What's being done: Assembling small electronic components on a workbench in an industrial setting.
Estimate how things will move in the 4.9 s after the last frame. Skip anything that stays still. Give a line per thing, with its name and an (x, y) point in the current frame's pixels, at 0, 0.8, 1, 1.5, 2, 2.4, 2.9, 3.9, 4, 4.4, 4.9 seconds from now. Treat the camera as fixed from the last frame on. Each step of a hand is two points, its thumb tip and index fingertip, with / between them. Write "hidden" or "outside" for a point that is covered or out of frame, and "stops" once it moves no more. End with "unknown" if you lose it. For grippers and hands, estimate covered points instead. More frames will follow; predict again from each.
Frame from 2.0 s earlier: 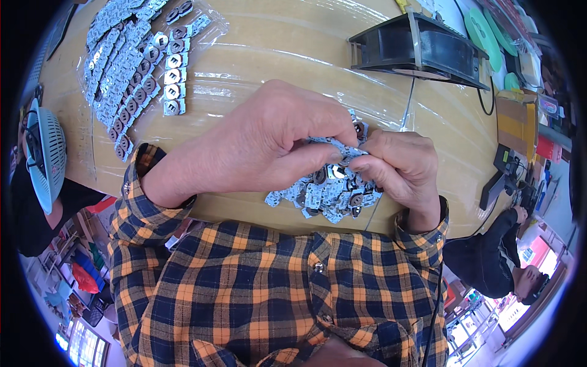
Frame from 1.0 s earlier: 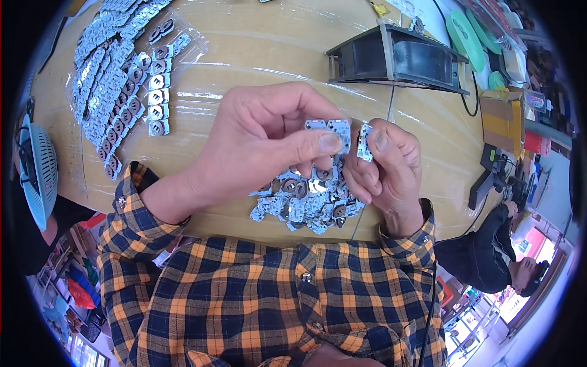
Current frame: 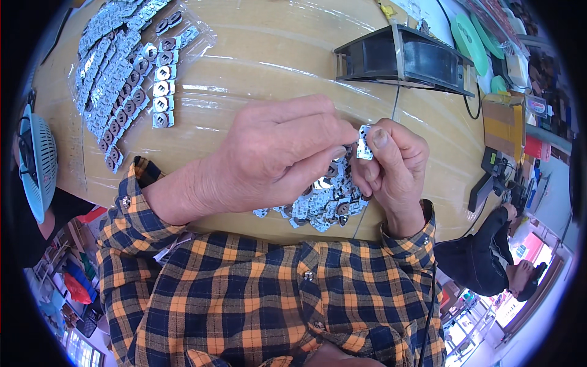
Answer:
short pale blue circuit board strip: (347, 147) (336, 147) (335, 156) (349, 148) (343, 139) (343, 134) (341, 136) (354, 155) (360, 150) (358, 153) hidden
long pale blue circuit board strip: (165, 83) (165, 83) (165, 83) (165, 83) (165, 83) (165, 83) (165, 83) (165, 83) (165, 83) (165, 83) (219, 102)
left hand: (329, 150)/(354, 138) (322, 152)/(337, 141) (322, 158)/(337, 150) (339, 155)/(349, 140) (323, 134)/(345, 121) (324, 130)/(345, 120) (327, 141)/(339, 128) (342, 155)/(351, 140) (342, 153)/(348, 133) (340, 160)/(336, 144) (175, 73)/(147, 66)
right hand: (378, 128)/(364, 153) (355, 153)/(358, 160) (341, 164)/(351, 163) (380, 140)/(365, 174) (364, 140)/(350, 161) (365, 137)/(351, 159) (339, 158)/(351, 164) (368, 147)/(351, 167) (372, 143)/(354, 162) (376, 136)/(366, 158) (374, 126)/(367, 147)

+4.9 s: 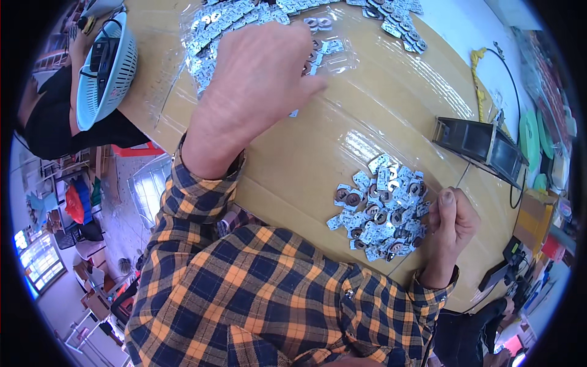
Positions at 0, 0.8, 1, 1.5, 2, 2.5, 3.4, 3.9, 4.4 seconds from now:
long pale blue circuit board strip: (363, 123) (419, 195) (417, 199) (422, 158) (426, 176) (428, 202) (439, 187) (429, 190) (420, 193)
left hand: (314, 72)/(293, 52) (391, 187)/(407, 180) (390, 192)/(408, 186) (420, 165)/(425, 149) (417, 185)/(414, 170) (426, 207)/(424, 202) (416, 182)/(436, 176) (412, 184)/(433, 182) (410, 194)/(419, 190)
right hand: (447, 190)/(434, 204) (449, 196)/(433, 208) (446, 197)/(429, 209) (449, 198)/(431, 209) (455, 202)/(437, 208) (451, 202)/(435, 219) (450, 193)/(436, 201) (449, 189)/(435, 202) (446, 202)/(437, 216)

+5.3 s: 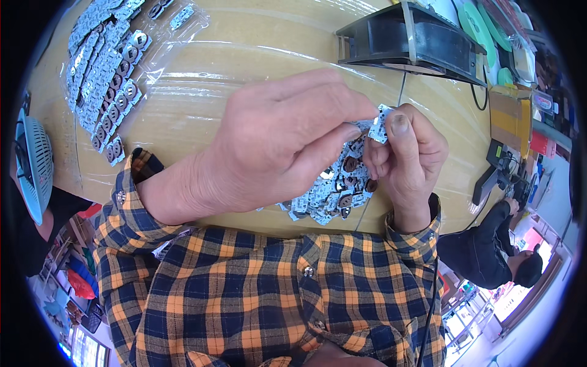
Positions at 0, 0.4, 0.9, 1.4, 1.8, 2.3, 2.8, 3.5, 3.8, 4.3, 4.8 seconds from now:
long pale blue circuit board strip: (360, 124) (360, 120) (344, 128) (330, 136) (337, 135) (363, 125) (359, 118) (354, 130) (342, 132) (353, 128) (355, 125)
left hand: (338, 126)/(368, 106) (334, 122)/(360, 108) (334, 130)/(361, 120) (338, 139)/(362, 131) (349, 140)/(347, 135) (340, 125)/(360, 111) (332, 119)/(355, 105) (335, 133)/(360, 123) (340, 134)/(351, 122) (358, 122)/(358, 124) (339, 129)/(358, 112)
right hand: (400, 112)/(384, 142) (387, 120)/(371, 139) (388, 113)/(375, 140) (376, 138)/(372, 153) (371, 136)/(366, 154) (395, 121)/(376, 144) (388, 123)/(370, 142) (386, 128)/(381, 141) (365, 138)/(368, 149) (401, 113)/(382, 156) (391, 126)/(372, 148)

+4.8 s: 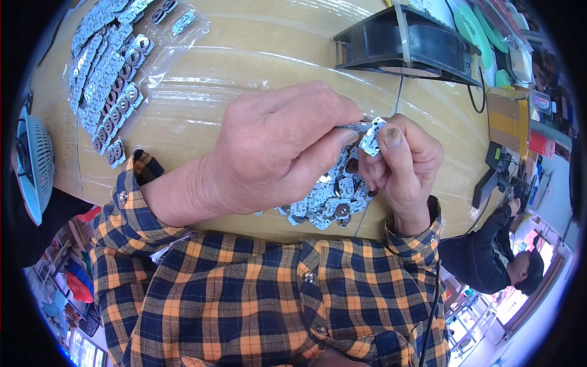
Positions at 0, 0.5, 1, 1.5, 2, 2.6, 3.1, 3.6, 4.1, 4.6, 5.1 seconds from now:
long pale blue circuit board strip: (353, 128) (360, 137) (357, 134) (356, 143) (351, 140) (352, 125) (354, 112) (353, 116) (333, 118) (315, 121) (309, 117)
left hand: (337, 133)/(356, 114) (341, 138)/(359, 125) (341, 136)/(364, 123) (340, 144)/(362, 133) (342, 136)/(353, 130) (333, 124)/(358, 110) (337, 118)/(355, 101) (337, 120)/(351, 103) (315, 137)/(328, 129) (289, 115)/(290, 111) (291, 102)/(291, 100)
right hand: (389, 129)/(370, 151) (395, 120)/(379, 150) (376, 144)/(375, 151) (371, 146)/(374, 150) (378, 134)/(365, 161) (379, 125)/(362, 149) (382, 123)/(366, 148) (375, 125)/(364, 143) (354, 127)/(351, 142) (341, 158)/(350, 155) (332, 152)/(338, 152)

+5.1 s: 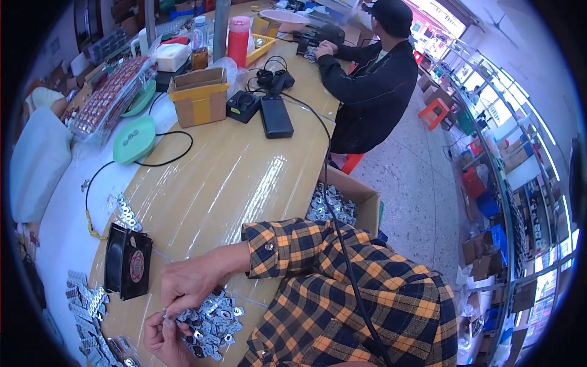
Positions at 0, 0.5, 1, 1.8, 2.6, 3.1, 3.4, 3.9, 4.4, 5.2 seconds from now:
long pale blue circuit board strip: (166, 315) (163, 316) (159, 313) (158, 313) (157, 309) (157, 306) (155, 300) (156, 294) (174, 284) hidden
left hand: (161, 318)/(163, 314) (164, 314)/(165, 308) (159, 310)/(160, 306) (158, 313)/(157, 308) (152, 318)/(159, 321) (148, 310)/(155, 308) (147, 307)/(153, 301) (159, 308)/(154, 301) (177, 308)/(170, 311) (147, 365)/(143, 364)
right hand: (176, 317)/(187, 305) (173, 318)/(180, 310) (168, 314)/(177, 303) (164, 315)/(176, 309) (158, 309)/(175, 315) (153, 301)/(170, 306) (152, 293)/(169, 299) (150, 288)/(169, 295) (160, 276)/(178, 279) (160, 302)/(166, 296)

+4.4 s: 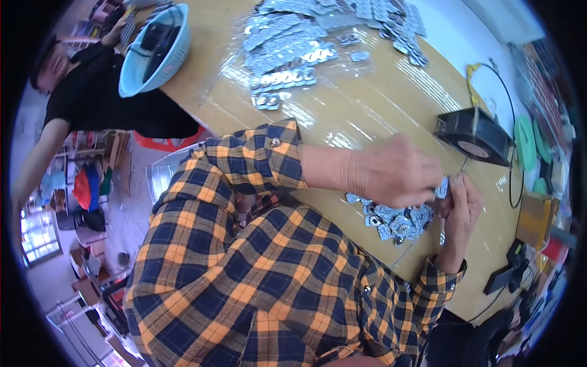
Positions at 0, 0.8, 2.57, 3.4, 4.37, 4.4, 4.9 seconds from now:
two-piece circuit board strip: (267, 102) hidden (449, 164) (449, 171) (446, 161) stops
left hand: (428, 191)/(429, 182) (323, 82)/(325, 75) (441, 161)/(438, 158) (440, 169)/(439, 163) (434, 161)/(439, 154) stops
right hand: (455, 175)/(448, 196) (433, 164)/(432, 170) (457, 178)/(441, 189) (448, 178)/(445, 188) (452, 165)/(438, 180) stops

